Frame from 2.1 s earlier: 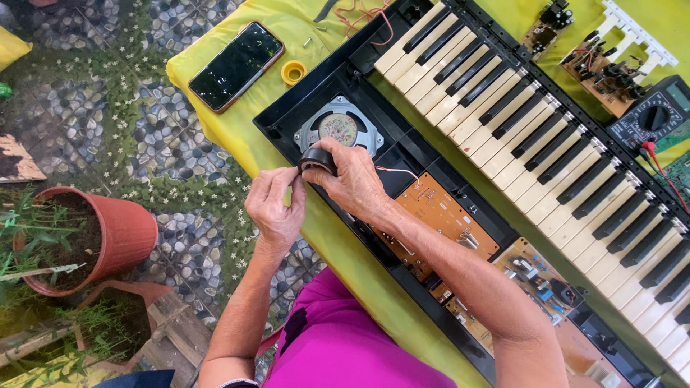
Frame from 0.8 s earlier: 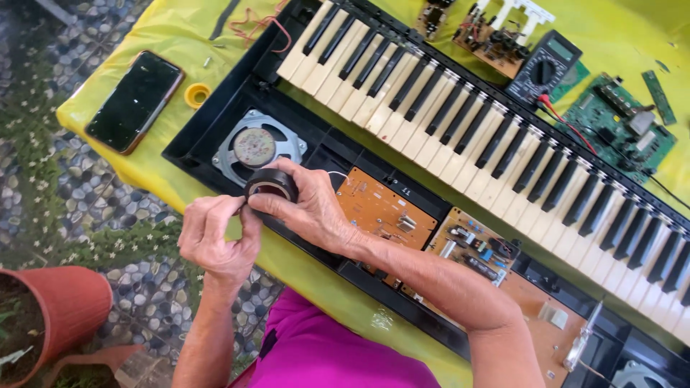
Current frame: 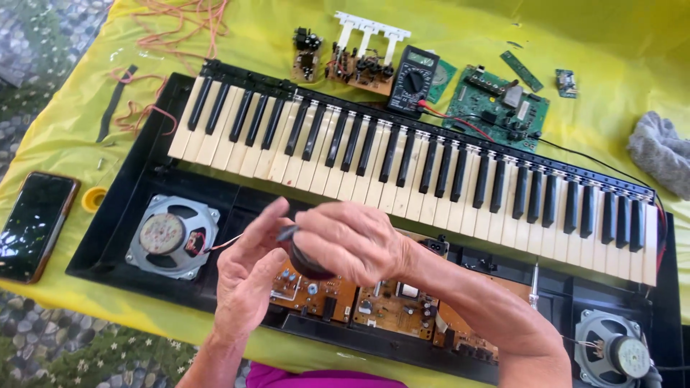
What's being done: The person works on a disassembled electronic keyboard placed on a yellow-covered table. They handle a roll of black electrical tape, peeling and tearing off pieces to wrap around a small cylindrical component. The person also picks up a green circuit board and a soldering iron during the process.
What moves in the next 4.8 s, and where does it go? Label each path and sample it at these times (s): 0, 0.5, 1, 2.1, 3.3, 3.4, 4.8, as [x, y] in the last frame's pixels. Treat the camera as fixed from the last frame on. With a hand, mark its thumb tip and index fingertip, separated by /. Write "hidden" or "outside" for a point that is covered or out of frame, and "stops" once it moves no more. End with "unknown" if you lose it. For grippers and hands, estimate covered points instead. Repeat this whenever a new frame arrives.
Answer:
black electrical tape roll: [309, 257] [351, 280] [360, 290] [389, 208] [374, 196] [373, 195] [358, 197]
narrow green circuit board: [522, 71] [522, 71] [522, 71] [522, 71] [516, 49] [497, 56] [527, 69]
left hand: [284, 254]/[280, 205] [326, 251]/[338, 247] [339, 265]/[348, 261] [375, 202]/[370, 206] [359, 191]/[357, 196] [356, 189]/[356, 192] [351, 193]/[347, 195]
right hand: [302, 240]/[302, 233] [347, 276]/[347, 266] [359, 292]/[358, 276] [539, 82]/[538, 77] [508, 76]/[511, 81] [491, 90]/[490, 92] [533, 82]/[536, 79]

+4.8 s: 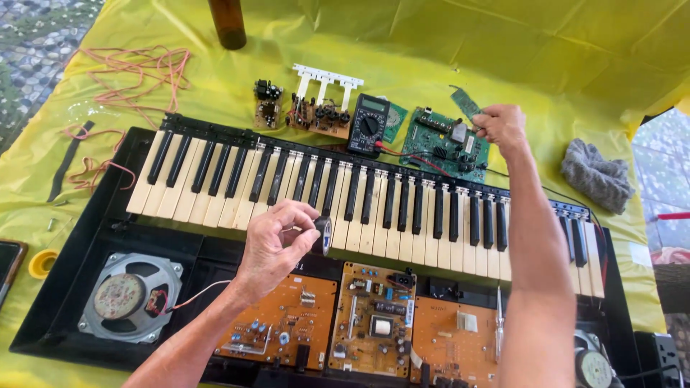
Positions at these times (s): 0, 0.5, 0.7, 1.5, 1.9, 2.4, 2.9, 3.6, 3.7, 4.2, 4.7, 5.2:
black electrical tape roll: [323, 234] [322, 235] [323, 236] [328, 235] [342, 249] [349, 264] [337, 270] [329, 277] [330, 277] [330, 279] [326, 284] [325, 288]
narrow green circuit board: [468, 107] [445, 106] [445, 106] [436, 117] stops
left hand: [316, 230]/[313, 233] [315, 232]/[312, 238] [316, 233]/[313, 238] [320, 231]/[315, 234] [322, 245]/[317, 247] [318, 274]/[320, 274] [310, 274]/[315, 266] [297, 277]/[304, 265] [297, 278]/[306, 266] [296, 284]/[306, 274] [294, 287]/[302, 279] [295, 291]/[299, 289]
right hand: [475, 117]/[477, 115] [457, 106]/[459, 103] [463, 109]/[460, 107] [330, 267]/[316, 178] [322, 274]/[316, 228] [325, 289]/[323, 240] [318, 286]/[309, 246] [310, 289]/[300, 253] [309, 290]/[300, 254] [311, 297]/[301, 259] [306, 296]/[295, 260] [304, 302]/[292, 265]

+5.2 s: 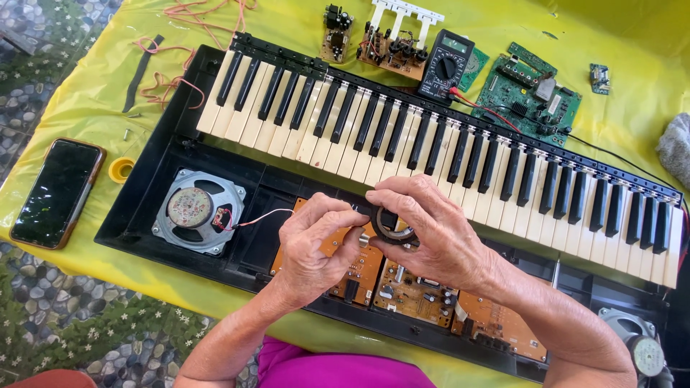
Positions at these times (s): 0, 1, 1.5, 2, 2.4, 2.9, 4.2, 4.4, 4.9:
black electrical tape roll: [395, 222] [394, 221] [394, 220] [390, 223] [387, 225] [383, 233] [388, 256] [378, 249] [83, 148]
left hand: [362, 221]/[368, 219] [367, 228]/[370, 228] [374, 228]/[370, 227] [371, 232]/[366, 232] [370, 235]/[361, 234] [379, 248]/[361, 244] [388, 262]/[376, 248] [374, 260]/[366, 239] [122, 167]/[101, 162]
right hand: [369, 233]/[367, 193] [368, 234]/[368, 195] [367, 240]/[372, 190] [363, 252]/[369, 191] [358, 263]/[365, 197] [373, 278]/[359, 213] [417, 242]/[360, 258] [416, 242]/[365, 231] [440, 240]/[396, 237]

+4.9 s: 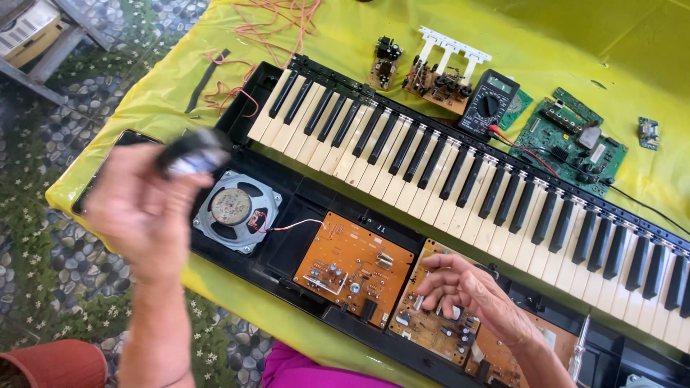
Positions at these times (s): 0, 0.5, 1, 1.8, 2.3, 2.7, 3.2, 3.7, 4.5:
black electrical tape roll: [195, 154] [111, 85] [152, 101] [160, 116] [163, 121] stops
left hand: [192, 167]/[175, 160] [114, 83]/[103, 75] [150, 96]/[138, 87] [140, 114]/[128, 111] [144, 120]/[130, 117] [209, 86]/[204, 78] [502, 254]/[499, 247] [489, 270]/[493, 265] [490, 302]/[495, 284]
right hand: [468, 276]/[422, 265] [474, 287]/[445, 278] [475, 294]/[448, 284] [475, 303]/[448, 291] [465, 299]/[443, 291] [470, 305]/[449, 291] [569, 298]/[532, 310] outside outside

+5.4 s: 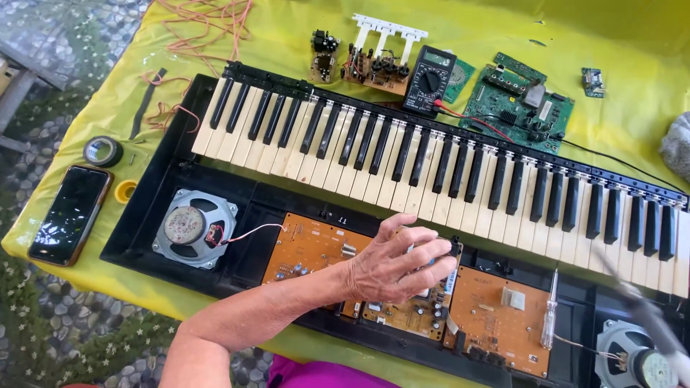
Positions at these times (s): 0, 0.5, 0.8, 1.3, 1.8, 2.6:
white-handled soldering iron: [555, 344] [456, 276] [445, 275] [455, 282] [498, 279] [510, 244]
left hand: [435, 280]/[454, 262] [445, 276]/[455, 259] [437, 262]/[445, 250] [438, 266]/[451, 251] [442, 257]/[453, 228] [394, 228]/[401, 226]

